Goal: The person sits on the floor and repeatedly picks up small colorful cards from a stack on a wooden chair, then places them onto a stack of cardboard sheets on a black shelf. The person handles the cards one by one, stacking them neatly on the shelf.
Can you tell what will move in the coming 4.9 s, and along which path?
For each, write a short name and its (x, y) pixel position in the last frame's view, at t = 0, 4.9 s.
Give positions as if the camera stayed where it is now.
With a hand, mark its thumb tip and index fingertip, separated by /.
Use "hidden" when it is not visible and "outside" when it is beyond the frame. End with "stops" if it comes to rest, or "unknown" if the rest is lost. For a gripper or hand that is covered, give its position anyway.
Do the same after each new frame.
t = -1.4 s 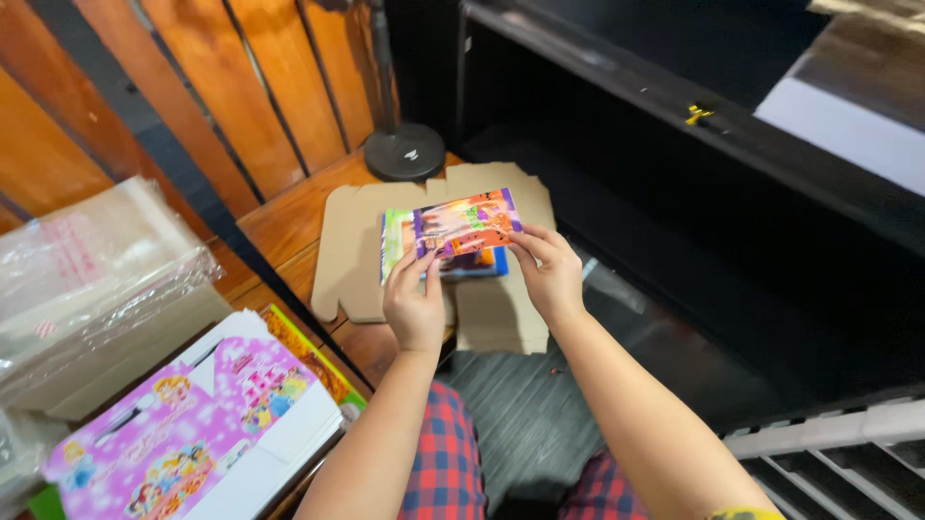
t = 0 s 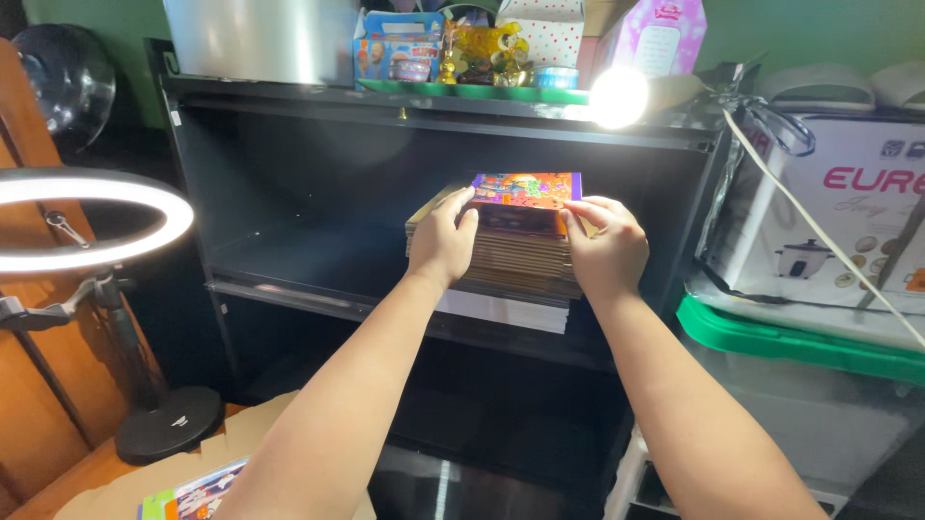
orange Halloween packet with purple ends: (526, 188) (508, 229)
right hand: (564, 213)/(567, 206) outside

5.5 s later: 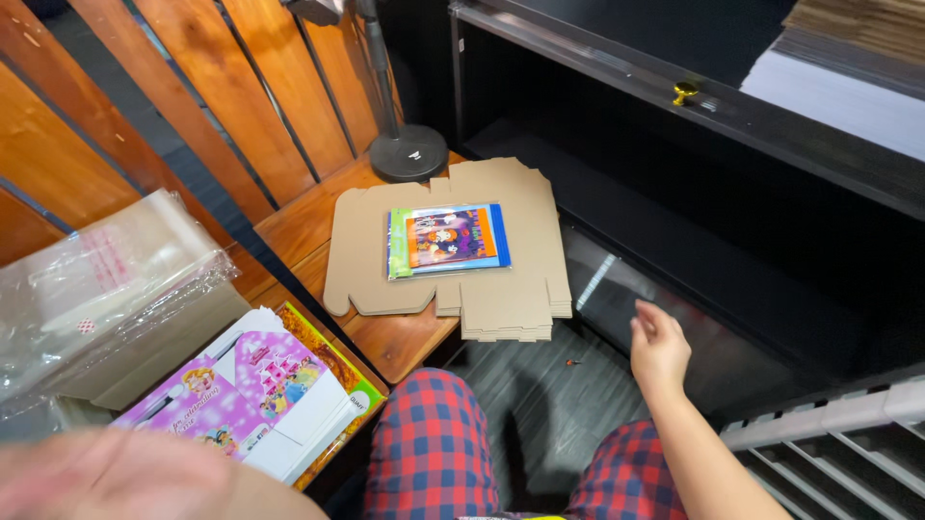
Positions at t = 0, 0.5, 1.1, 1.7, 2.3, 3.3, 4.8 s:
purple ghost-print packet with orange ends: (451, 237) (451, 237) (451, 237) (447, 233) (445, 230) (551, 36) outside
left hand: outside/(34, 409) (378, 210)/(376, 196) (420, 267)/(417, 249) (426, 264)/(425, 253) (424, 254)/(424, 251) (484, 107)/(465, 91) outside
right hand: (632, 321)/(635, 305) (534, 260)/(526, 244) (488, 258)/(484, 238) (488, 254)/(487, 245) (491, 249)/(488, 244) (634, 79)/(637, 65) outside

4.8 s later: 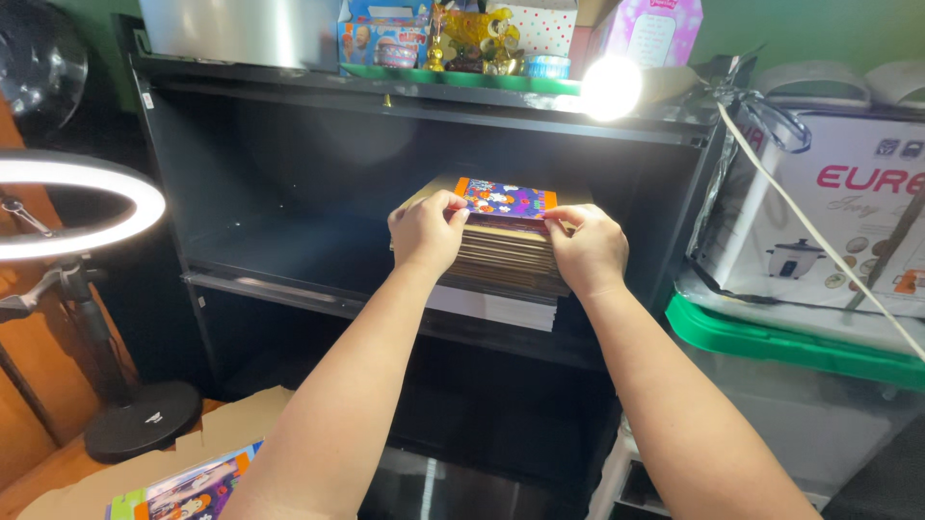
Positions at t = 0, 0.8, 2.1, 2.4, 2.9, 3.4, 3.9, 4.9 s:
purple ghost-print packet with orange ends: (504, 199) (505, 213) (509, 222) stops
purple ghost-print packet with orange ends: (202, 493) (202, 493) (202, 493) (202, 493) (202, 493) (202, 493) (175, 519) (177, 519)
left hand: (463, 214)/(463, 210) (464, 217)/(466, 217) (267, 423)/(262, 414) (217, 515)/(212, 512) outside outside outside outside
right hand: (551, 223)/(546, 214) (546, 229)/(544, 229) (372, 376)/(365, 373) (317, 446)/(310, 444) (278, 519)/(272, 503) outside/(259, 502) outside/(261, 510) (265, 513)/(261, 504)

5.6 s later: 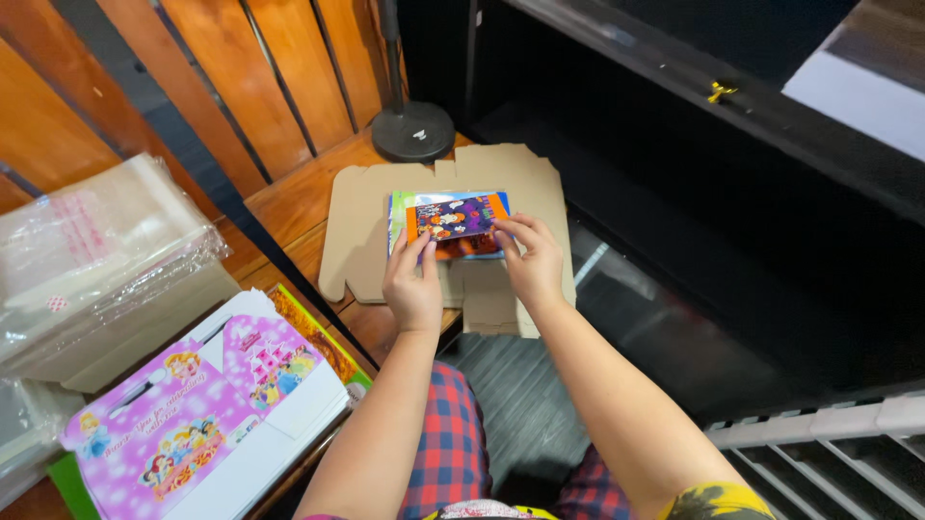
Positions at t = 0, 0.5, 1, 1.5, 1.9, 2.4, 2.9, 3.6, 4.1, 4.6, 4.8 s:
purple ghost-print packet with orange ends: (457, 218) (604, 112) outside outside outside outside outside outside outside hidden hidden
left hand: (434, 244)/(428, 234) (521, 174)/(517, 162) (815, 25)/(830, 4) outside outside outside outside (595, 156)/(592, 135) (452, 259)/(444, 243) (455, 274)/(446, 247) (453, 272)/(445, 251)
right hand: (499, 232)/(497, 222) (648, 158)/(651, 145) outside outside outside outside outside (867, 116)/(886, 97) (603, 199)/(600, 190) (500, 262)/(503, 233) (493, 264)/(498, 240)

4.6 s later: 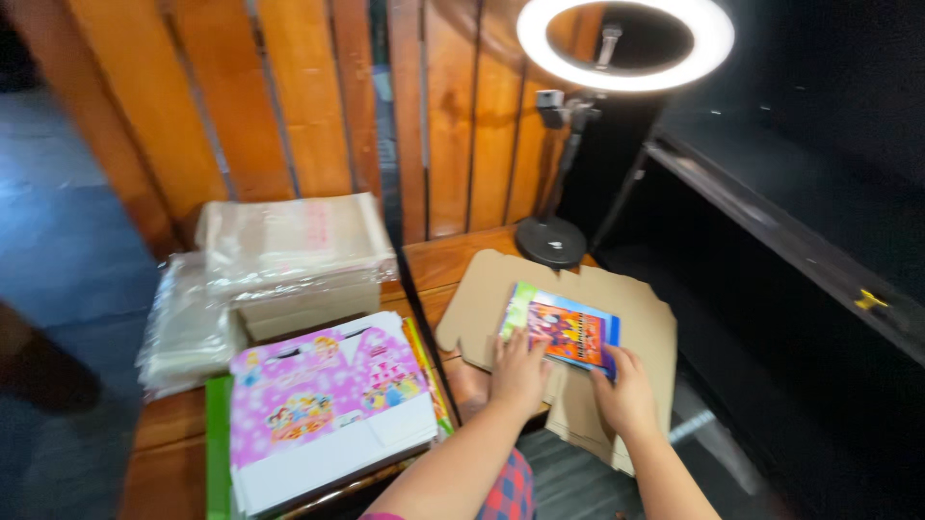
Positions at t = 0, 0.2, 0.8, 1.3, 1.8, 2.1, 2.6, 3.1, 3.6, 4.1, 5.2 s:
left hand: (549, 364)/(548, 338) (548, 362)/(547, 341) (545, 358)/(541, 353) (533, 362)/(543, 346) (544, 362)/(543, 347) (545, 360)/(542, 346) (538, 356)/(539, 352) (524, 359)/(533, 349) (524, 358)/(532, 349) (526, 356)/(532, 349) (533, 357)/(532, 348)
right hand: (594, 370)/(605, 346) (586, 370)/(596, 351) (590, 377)/(594, 363) stops

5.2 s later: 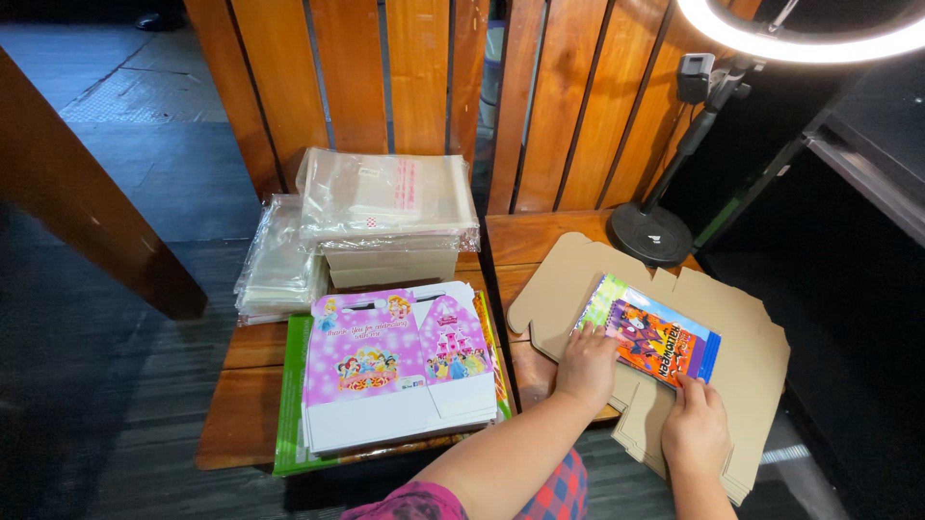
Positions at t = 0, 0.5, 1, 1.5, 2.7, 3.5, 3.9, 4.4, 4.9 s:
orange haunted-house packet with purple ends: (653, 344) (653, 344) (660, 345) (661, 345) (656, 345) (666, 342) (677, 334) outside outside
left hand: (616, 353)/(615, 345) (615, 352)/(616, 346) (621, 348)/(623, 347) (622, 350)/(624, 348) (615, 352)/(619, 347) (624, 355)/(627, 336) (641, 354)/(631, 323) (823, 333)/(830, 309) outside
right hand: (681, 389)/(682, 375) (682, 389)/(682, 376) (696, 387)/(693, 376) (691, 393)/(691, 382) (680, 391)/(684, 380) (687, 390)/(690, 381) (706, 383)/(711, 376) outside unknown

